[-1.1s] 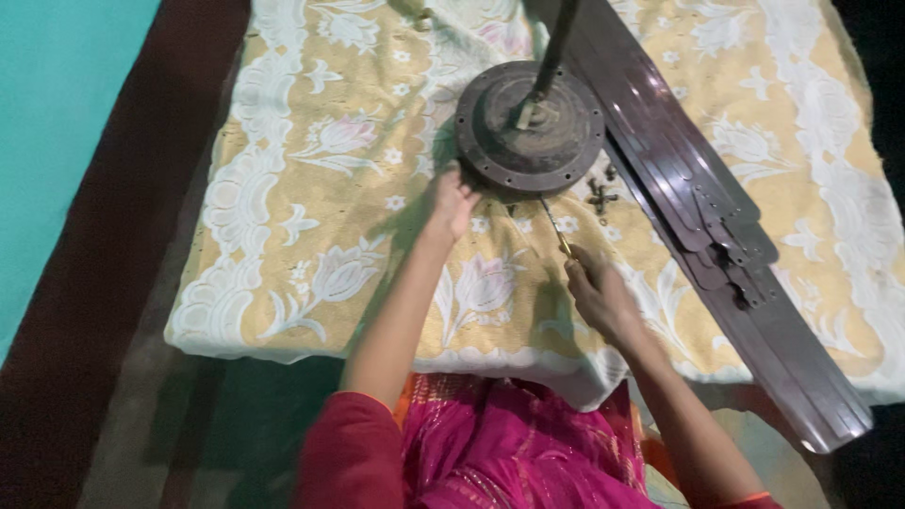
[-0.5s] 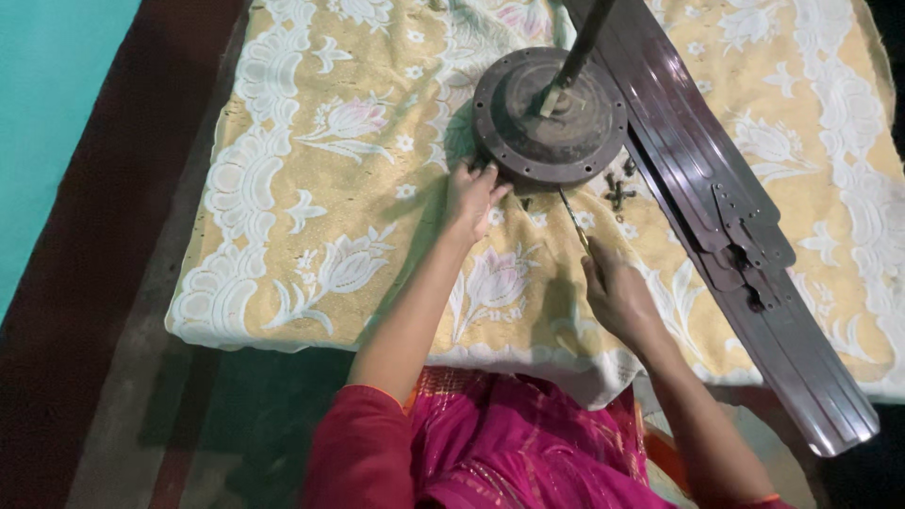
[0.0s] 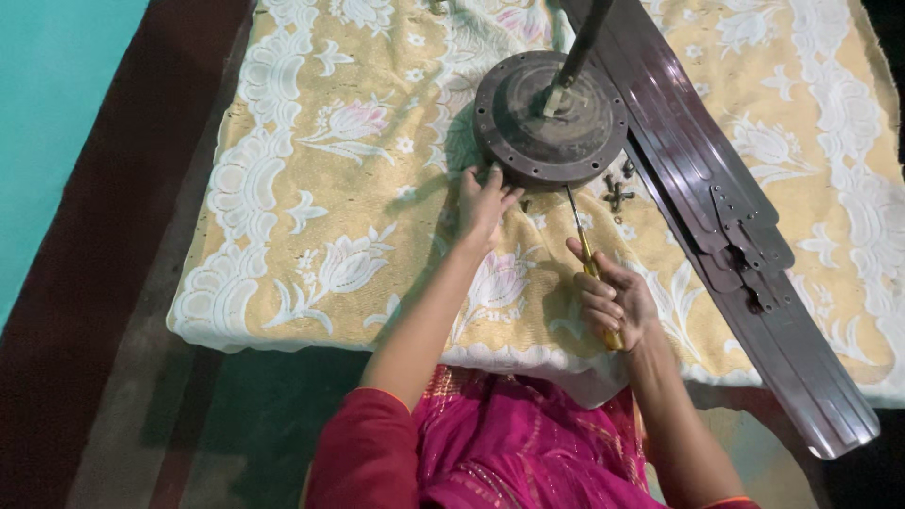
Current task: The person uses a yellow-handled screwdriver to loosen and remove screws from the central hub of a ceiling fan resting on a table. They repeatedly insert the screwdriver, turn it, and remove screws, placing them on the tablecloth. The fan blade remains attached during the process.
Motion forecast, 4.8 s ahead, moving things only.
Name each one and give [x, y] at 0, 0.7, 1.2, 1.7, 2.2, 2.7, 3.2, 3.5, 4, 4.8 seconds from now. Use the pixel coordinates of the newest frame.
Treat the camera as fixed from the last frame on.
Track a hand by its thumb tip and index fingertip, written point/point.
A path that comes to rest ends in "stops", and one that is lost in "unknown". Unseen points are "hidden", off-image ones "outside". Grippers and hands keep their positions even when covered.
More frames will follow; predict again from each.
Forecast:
yellow-handled screwdriver: [590, 262] [576, 255] [583, 258] [591, 237] [586, 241] [573, 237] [561, 242] [589, 252] [645, 249] [634, 262]
ceiling fan motor hub with downrod: [552, 120] [552, 120] [552, 120] [552, 120] [550, 114] [541, 108] [529, 118] [538, 138] [534, 144] [542, 137]
left hand: [497, 168]/[488, 165] [487, 167]/[477, 165] [498, 167]/[487, 166] [502, 151]/[443, 123] [617, 10]/[580, 59] outside/[566, 52] [562, 11]/[549, 49] [561, 31]/[553, 61] [578, 64]/[558, 83] [562, 29]/[527, 66]
right hand: [603, 251]/[570, 240] [577, 263]/[562, 253] [597, 249]/[565, 237] [589, 246]/[596, 229] [591, 247]/[579, 245] [582, 231]/[571, 220] [565, 250]/[567, 235] [603, 266]/[598, 255] [650, 264]/[643, 253] [637, 265]/[627, 239]

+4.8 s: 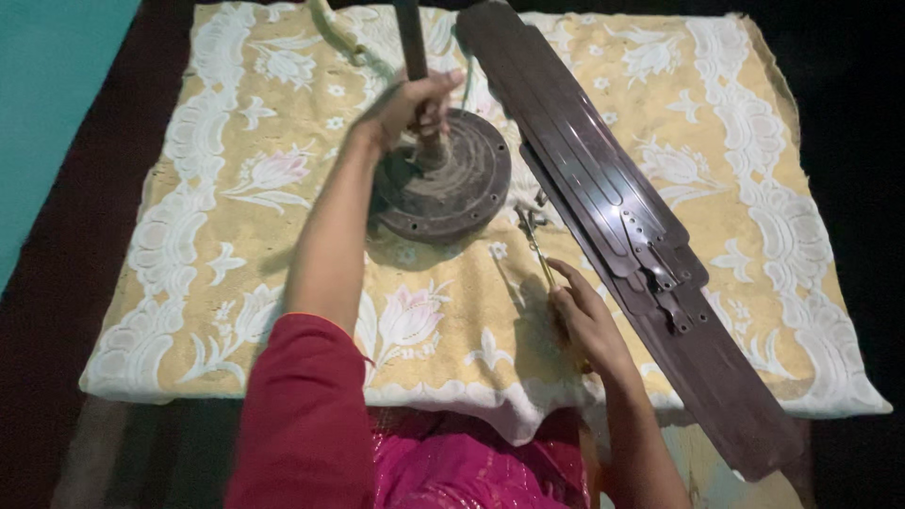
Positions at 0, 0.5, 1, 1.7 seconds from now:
yellow-handled screwdriver: [553, 286] [542, 260] [517, 278] [494, 279]
ceiling fan motor hub with downrod: [440, 174] [439, 177] [407, 183] [402, 182]
left hand: [455, 77]/[429, 110] [460, 105]/[447, 108] [395, 88]/[399, 122] [385, 67]/[394, 104]
right hand: [553, 289]/[547, 264] [534, 266]/[535, 245] [518, 288]/[510, 261] [493, 289]/[486, 256]

